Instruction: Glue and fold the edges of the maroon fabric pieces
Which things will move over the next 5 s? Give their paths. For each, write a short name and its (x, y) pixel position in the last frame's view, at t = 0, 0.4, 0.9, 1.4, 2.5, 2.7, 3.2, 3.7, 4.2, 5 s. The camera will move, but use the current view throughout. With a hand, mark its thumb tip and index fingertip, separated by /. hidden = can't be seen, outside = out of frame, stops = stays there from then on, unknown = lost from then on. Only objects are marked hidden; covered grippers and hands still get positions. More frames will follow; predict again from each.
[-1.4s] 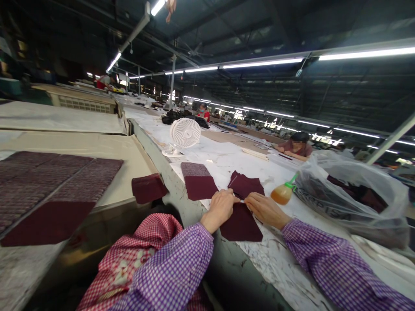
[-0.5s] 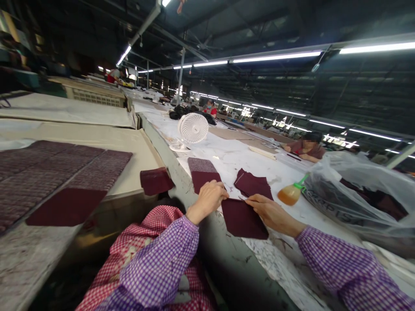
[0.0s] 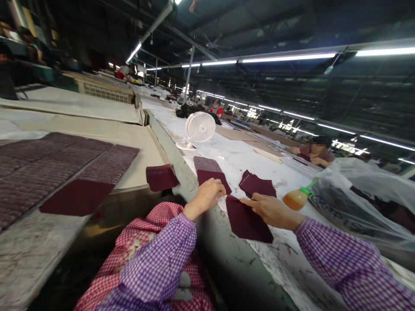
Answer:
maroon fabric piece: (247, 221) (247, 222) (247, 222) (248, 204) (261, 183) stops
maroon fabric piece: (211, 176) (211, 176) (211, 176) (211, 176) (201, 175) (198, 175) (241, 220) (246, 224) stops
right hand: (255, 207)/(240, 201) (255, 207)/(239, 200) (250, 202)/(228, 198) (250, 193)/(250, 194) (217, 183)/(215, 178) (221, 182)/(218, 176) (250, 205)/(244, 189) (258, 201)/(253, 199) (254, 202)/(252, 205) (254, 205)/(244, 203)

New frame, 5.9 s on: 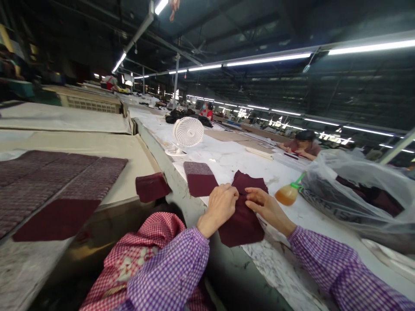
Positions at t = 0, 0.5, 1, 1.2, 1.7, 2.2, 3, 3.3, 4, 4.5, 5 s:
maroon fabric piece: (241, 224) (244, 230) (255, 243) (254, 244) (256, 247) (246, 232) stops
left hand: (235, 197)/(238, 200) (236, 194)/(238, 194) (242, 203)/(246, 202) (240, 205)/(246, 207) (236, 193)/(238, 206) (239, 202)/(242, 205) (239, 204)/(243, 205) (237, 204)/(242, 204) (237, 204)/(241, 208) (225, 205)/(226, 210) (228, 209)/(227, 213)
right hand: (246, 202)/(245, 192) (254, 199)/(255, 189) (255, 208)/(252, 196) (256, 211)/(250, 200) (256, 200)/(257, 191) (253, 207)/(249, 203) (250, 204)/(248, 206) (248, 204)/(246, 207) (256, 204)/(248, 205) (250, 209)/(238, 207) (249, 212)/(232, 208)

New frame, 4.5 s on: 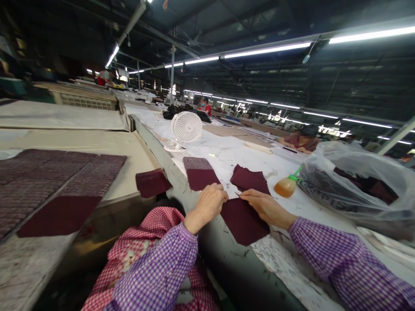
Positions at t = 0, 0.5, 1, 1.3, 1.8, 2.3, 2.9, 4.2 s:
maroon fabric piece: (244, 222) (245, 223) (242, 222) (243, 223) (242, 224) (243, 222) (243, 222) (248, 177)
maroon fabric piece: (202, 178) (202, 178) (202, 178) (202, 178) (202, 178) (202, 178) (202, 178) (180, 162)
left hand: (224, 198)/(226, 202) (227, 201)/(227, 205) (220, 199)/(220, 204) (221, 200)/(221, 204) (216, 200)/(217, 206) (214, 192)/(212, 186) (214, 199)/(211, 193) (173, 165)/(176, 167)
right hand: (249, 201)/(238, 199) (249, 204)/(232, 201) (249, 204)/(230, 200) (246, 204)/(224, 201) (247, 204)/(222, 202) (237, 206)/(224, 195) (236, 206)/(228, 197) (207, 181)/(205, 177)

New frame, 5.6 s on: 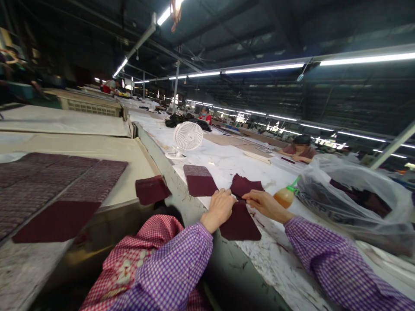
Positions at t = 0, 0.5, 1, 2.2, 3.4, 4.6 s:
maroon fabric piece: (240, 223) (240, 223) (240, 225) (234, 223) (238, 200) (248, 187)
maroon fabric piece: (202, 186) (202, 186) (202, 186) (202, 186) (202, 186) (217, 200)
left hand: (231, 202)/(234, 205) (231, 202)/(235, 205) (233, 204)/(239, 206) (217, 201)/(220, 205) (209, 195)/(213, 196) (220, 210)/(224, 210)
right hand: (248, 200)/(243, 201) (248, 202)/(246, 204) (246, 207)/(244, 208) (241, 211)/(228, 205) (241, 191)/(241, 190) (229, 189)/(223, 191)

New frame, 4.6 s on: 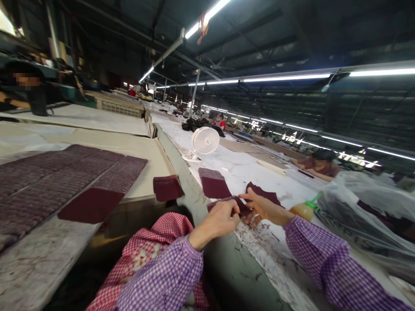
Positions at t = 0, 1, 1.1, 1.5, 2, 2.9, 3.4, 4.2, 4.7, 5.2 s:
maroon fabric piece: (232, 206) (253, 234) (253, 235) (253, 235) (251, 234) (249, 233) (249, 233) (261, 203) (266, 196) (266, 196)
left hand: (235, 216)/(240, 217) (245, 210)/(249, 214) (245, 210)/(250, 214) (245, 212)/(249, 216) (238, 210)/(240, 213) (230, 208)/(227, 212) (223, 199)/(224, 200) (217, 188)/(219, 190) (216, 186)/(218, 190) (216, 184)/(218, 188)
right hand: (245, 196)/(237, 197) (259, 212)/(255, 213) (258, 212)/(256, 215) (259, 218)/(253, 218) (257, 217)/(246, 214) (251, 219)/(234, 210) (245, 216)/(230, 208) (255, 189)/(249, 186) (226, 181)/(222, 178) (233, 172)/(229, 171)

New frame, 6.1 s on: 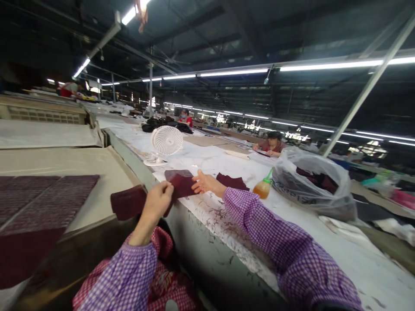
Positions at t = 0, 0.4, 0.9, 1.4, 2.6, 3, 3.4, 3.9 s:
maroon fabric piece: (160, 189) (221, 218) (224, 218) (223, 219) (224, 219) (219, 220) stops
right hand: (194, 178)/(192, 180) (216, 208)/(212, 191) (226, 210)/(220, 192) (228, 196)/(224, 196) (228, 201)/(219, 202) (226, 204)/(215, 204) (220, 206)/(206, 202) (212, 206)/(201, 198)

